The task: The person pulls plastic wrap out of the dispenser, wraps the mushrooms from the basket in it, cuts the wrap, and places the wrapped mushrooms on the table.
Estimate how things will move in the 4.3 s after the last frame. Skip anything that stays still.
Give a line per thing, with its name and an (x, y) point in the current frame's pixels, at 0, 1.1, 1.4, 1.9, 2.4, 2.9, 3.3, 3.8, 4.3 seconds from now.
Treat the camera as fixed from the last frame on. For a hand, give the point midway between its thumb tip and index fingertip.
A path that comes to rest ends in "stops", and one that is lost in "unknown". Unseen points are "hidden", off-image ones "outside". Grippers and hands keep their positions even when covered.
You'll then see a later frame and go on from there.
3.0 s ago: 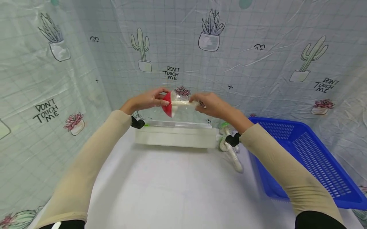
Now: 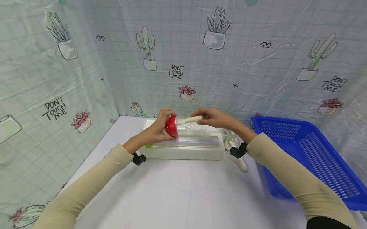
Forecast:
red-capped toy mushroom: (178, 124) (178, 120) (179, 120) (178, 117) (178, 112) (179, 107) (183, 100) (188, 93) (187, 90)
white plastic wrap dispenser: (183, 145) (183, 145) (183, 145) (182, 148) (181, 147) (182, 141) (183, 135) (188, 131) (185, 131)
left hand: (175, 128) (175, 120) (174, 118) (173, 117) (173, 112) (175, 106) (180, 97) (184, 91) (183, 88)
right hand: (193, 120) (194, 115) (194, 119) (194, 115) (194, 112) (195, 108) (199, 102) (202, 97) (201, 90)

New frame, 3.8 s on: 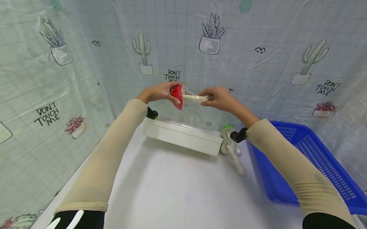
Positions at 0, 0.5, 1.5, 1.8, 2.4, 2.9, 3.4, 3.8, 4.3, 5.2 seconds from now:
red-capped toy mushroom: (185, 97) (183, 94) (183, 86) (182, 85) (183, 83) (185, 88) (193, 91) (195, 89) (197, 101) (178, 153)
left hand: (181, 95) (179, 92) (180, 86) (179, 85) (181, 84) (183, 89) (191, 93) (193, 90) (195, 103) (174, 153)
right hand: (199, 101) (197, 94) (198, 83) (198, 81) (199, 80) (200, 84) (203, 89) (204, 88) (210, 98) (200, 152)

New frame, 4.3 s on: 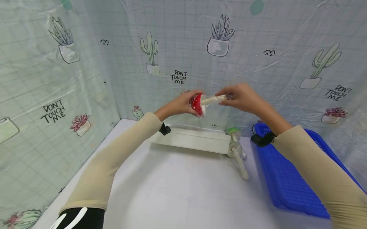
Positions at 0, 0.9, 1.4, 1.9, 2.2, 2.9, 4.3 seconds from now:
red-capped toy mushroom: (204, 102) (184, 154) (181, 162) (183, 175) (183, 170) stops
left hand: (201, 105) (180, 155) (176, 163) (179, 175) (177, 169) stops
right hand: (217, 100) (206, 154) (203, 166) (203, 183) (201, 174) (183, 170) (202, 179)

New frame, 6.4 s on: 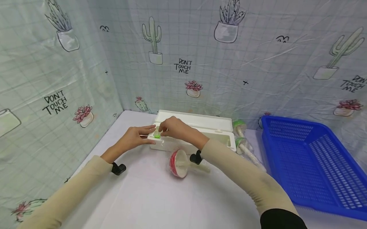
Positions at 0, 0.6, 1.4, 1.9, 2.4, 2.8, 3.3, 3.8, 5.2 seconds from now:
red-capped toy mushroom: (183, 164) (183, 164) (183, 164) (177, 163) (177, 164) (178, 166) (186, 166) (186, 168) (193, 163)
left hand: (154, 135) (159, 136) (157, 136) (162, 144) (170, 145) (172, 166) (179, 167) (183, 164) (189, 158)

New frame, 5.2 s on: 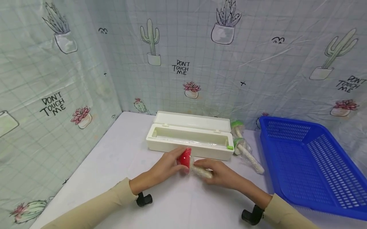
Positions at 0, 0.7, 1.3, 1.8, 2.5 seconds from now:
red-capped toy mushroom: (191, 164) (197, 166) (227, 175) (248, 163) (235, 152)
white plastic wrap dispenser: (190, 137) (190, 137) (190, 137) (190, 137) (176, 132)
left hand: (187, 158) (189, 160) (221, 172) (243, 155) (228, 149)
right hand: (197, 172) (205, 173) (236, 185) (253, 174) (242, 160)

